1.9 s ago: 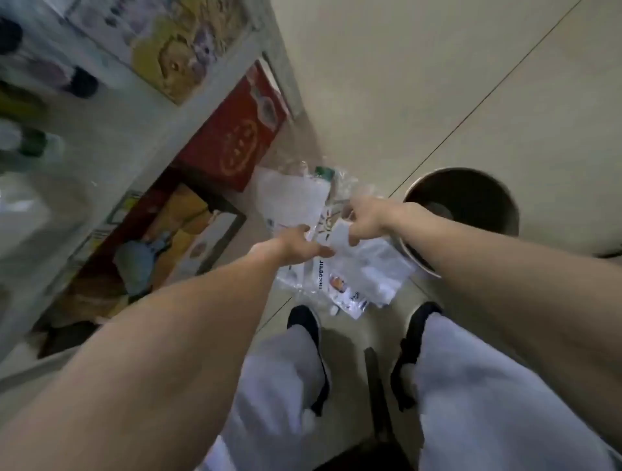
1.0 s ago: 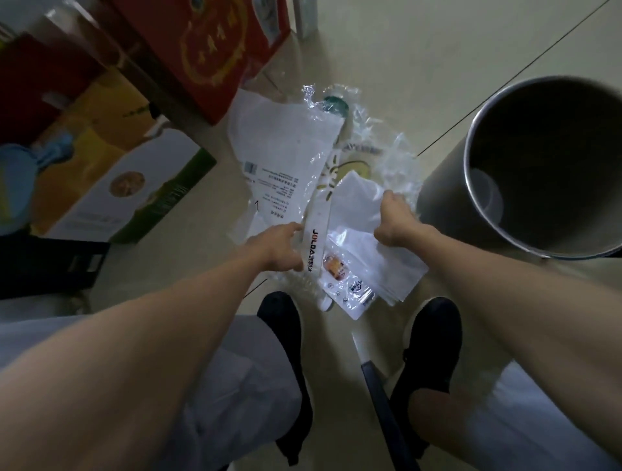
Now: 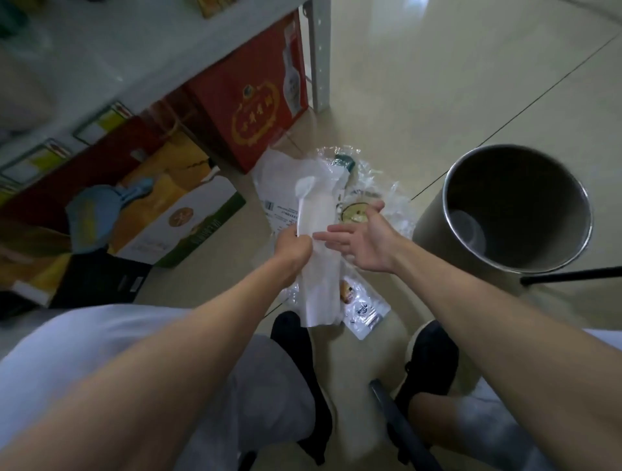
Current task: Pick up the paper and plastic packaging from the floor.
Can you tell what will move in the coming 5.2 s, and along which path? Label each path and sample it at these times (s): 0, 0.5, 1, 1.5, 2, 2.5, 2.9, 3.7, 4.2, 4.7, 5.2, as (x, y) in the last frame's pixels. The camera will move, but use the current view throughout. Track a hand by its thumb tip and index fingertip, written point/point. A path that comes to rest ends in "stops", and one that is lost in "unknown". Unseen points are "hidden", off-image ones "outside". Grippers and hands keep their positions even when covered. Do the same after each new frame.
plain white paper bag: (319, 257) (244, 231) (250, 208) (267, 141) (245, 180) (247, 212) (284, 151) (238, 115) (237, 114) (251, 108) hidden
large JOLDA plastic packaging: (287, 189) (287, 189) (303, 209) (308, 227) (263, 242) (275, 226) (304, 229) (254, 236) (261, 223) (289, 235) (250, 263)
small snack pouch with orange picture: (360, 305) (360, 305) (360, 305) (360, 305) (341, 291) (344, 271) hidden hidden hidden hidden hidden
white printed pouch with barcode: hidden hidden (298, 213) (298, 213) (298, 213) (298, 213) (300, 225) (302, 236) (308, 220) (257, 141) (235, 156)
left hand: (310, 240)/(318, 230) (231, 205)/(239, 201) (249, 190)/(250, 175) (274, 182)/(278, 163) (248, 186)/(245, 164) (262, 188)/(270, 174) (285, 166)/(298, 158) (245, 164)/(248, 151) (251, 171)/(253, 158) (272, 153)/(277, 147) (230, 154)/(229, 149)
right hand: (374, 201)/(329, 236) (296, 215)/(308, 226) (303, 196)/(301, 192) (311, 215)/(275, 187) (344, 295)/(360, 287) (352, 268)/(362, 270) (321, 165)/(294, 189) (303, 266)/(336, 270) (329, 231)/(321, 241) (324, 157)/(272, 178) (317, 258)/(321, 259)

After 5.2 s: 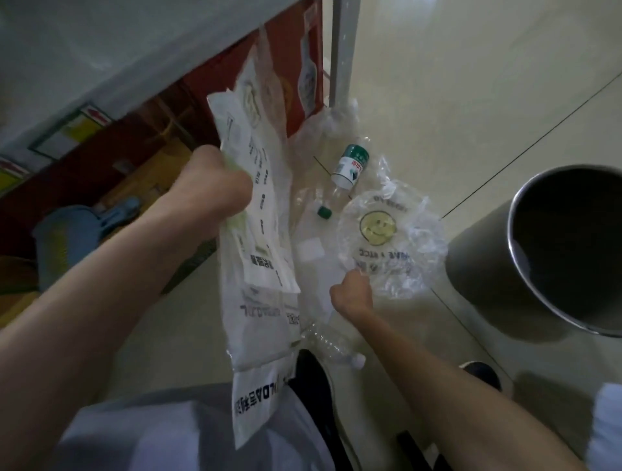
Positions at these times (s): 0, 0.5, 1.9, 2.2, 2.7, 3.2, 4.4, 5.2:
large JOLDA plastic packaging: (260, 301) (231, 307) (274, 318) (301, 291) (272, 295) (215, 309) (272, 273) (245, 200)
white printed pouch with barcode: (255, 199) (244, 206) (262, 223) (259, 220) hidden hidden hidden hidden
thin white sheet: (317, 262) (311, 271) (312, 248) (302, 226) (277, 228) (217, 241) (270, 168) (242, 171)
clear plastic wrapper: hidden (292, 221) (292, 221) (292, 221) (292, 221) (301, 269) (266, 237) hidden
left hand: (242, 179)/(239, 169) (233, 190)/(232, 181) (269, 193)/(276, 188) (283, 167)/(285, 167) (260, 196)/(260, 182) (199, 198)/(187, 180) (240, 152)/(240, 160) (220, 206)/(225, 173)
right hand: (338, 290)/(343, 290) (335, 298)/(340, 299) (320, 219)/(309, 227) (321, 205)/(296, 201) (322, 214)/(304, 206) (314, 286)/(338, 264) (277, 230)/(244, 213) (312, 183)/(312, 174)

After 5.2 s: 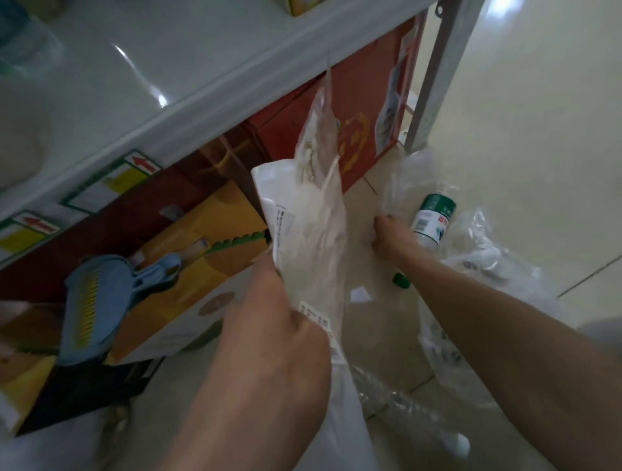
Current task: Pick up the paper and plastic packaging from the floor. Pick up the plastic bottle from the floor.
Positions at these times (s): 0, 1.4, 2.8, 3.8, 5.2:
large JOLDA plastic packaging: (316, 291) (354, 425) (377, 433) (359, 410) (345, 293)
small translucent plastic bag: (406, 185) (390, 259) hidden hidden hidden
smiley-face plastic bag: (481, 291) (479, 300) (389, 234) (358, 249) (378, 230)
clear bottle with white cap: (408, 413) (408, 413) (408, 413) (486, 321) (325, 258)
left hand: (282, 301)/(291, 248) (328, 301)/(328, 266) (366, 297)/(356, 267) (328, 286)/(338, 242) (378, 231)/(346, 212)
right hand: (382, 236)/(381, 225) (445, 357)/(472, 338) (387, 377)/(376, 371) (465, 358)/(525, 352) (442, 352)/(412, 326)

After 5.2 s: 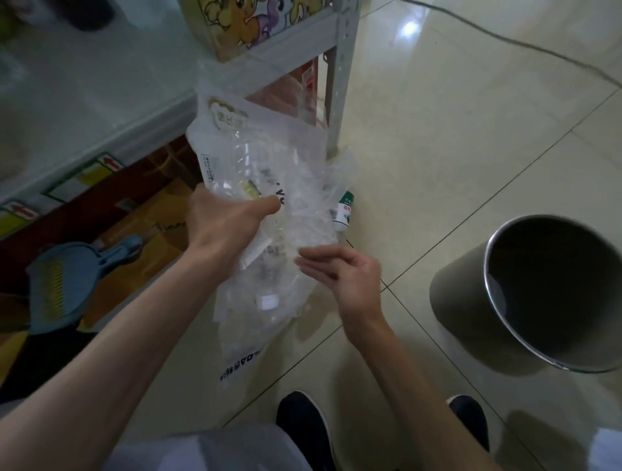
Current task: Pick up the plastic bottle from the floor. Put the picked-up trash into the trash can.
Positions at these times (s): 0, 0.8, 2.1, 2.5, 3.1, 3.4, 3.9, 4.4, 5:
large JOLDA plastic packaging: (262, 233) (267, 247) (326, 225) (444, 308) outside outside (563, 238) (555, 259) (551, 283)
smiley-face plastic bag: (296, 209) (294, 225) (338, 195) (488, 208) outside hidden hidden hidden hidden
clear bottle with white cap: (255, 223) (271, 243) (340, 182) (463, 173) outside (610, 292) (529, 255) (536, 272) hidden
green-label plastic bottle: (342, 214) (342, 214) (378, 178) (451, 152) outside (593, 254) (551, 264) (556, 279) (551, 280)
left hand: (279, 196)/(259, 186) (287, 212)/(258, 198) (371, 154)/(342, 140) (457, 142)/(479, 154) outside outside/(574, 253) (552, 285)/(476, 263) (525, 305)/(499, 295) (550, 275)/(546, 276)
right hand: (325, 268)/(307, 254) (355, 255)/(373, 258) (383, 199)/(395, 167) (474, 167)/(451, 147) outside outside/(604, 259) (552, 288)/(559, 278) (540, 279)/(546, 272) (537, 278)/(545, 263)

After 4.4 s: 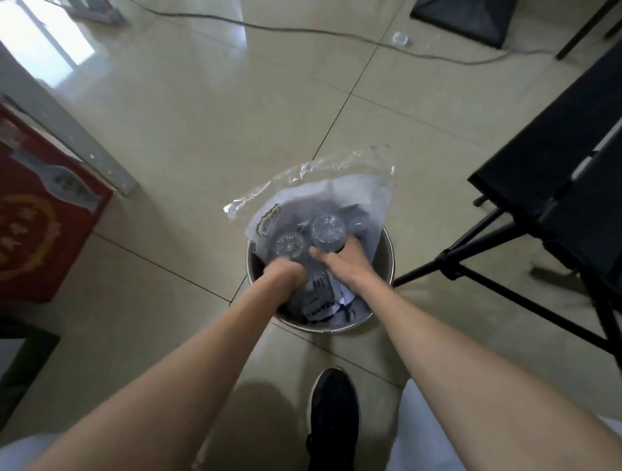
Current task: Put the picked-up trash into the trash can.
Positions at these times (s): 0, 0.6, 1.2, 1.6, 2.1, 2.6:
large JOLDA plastic packaging: (319, 223) (323, 246) (319, 246) (313, 253) stops
round metal trash can: (321, 272) (321, 272) (321, 272) (321, 272) (321, 263) (307, 269)
left hand: (302, 277)/(291, 275) (307, 242)/(311, 243) (291, 245)/(289, 236) (293, 236)/(286, 233) (265, 251)/(264, 228) (244, 292)/(252, 286)
right hand: (305, 249)/(326, 235) (313, 245)/(320, 227) (338, 255)/(334, 230) (330, 257)/(334, 241) (374, 254)/(362, 254) (367, 272)/(370, 269)

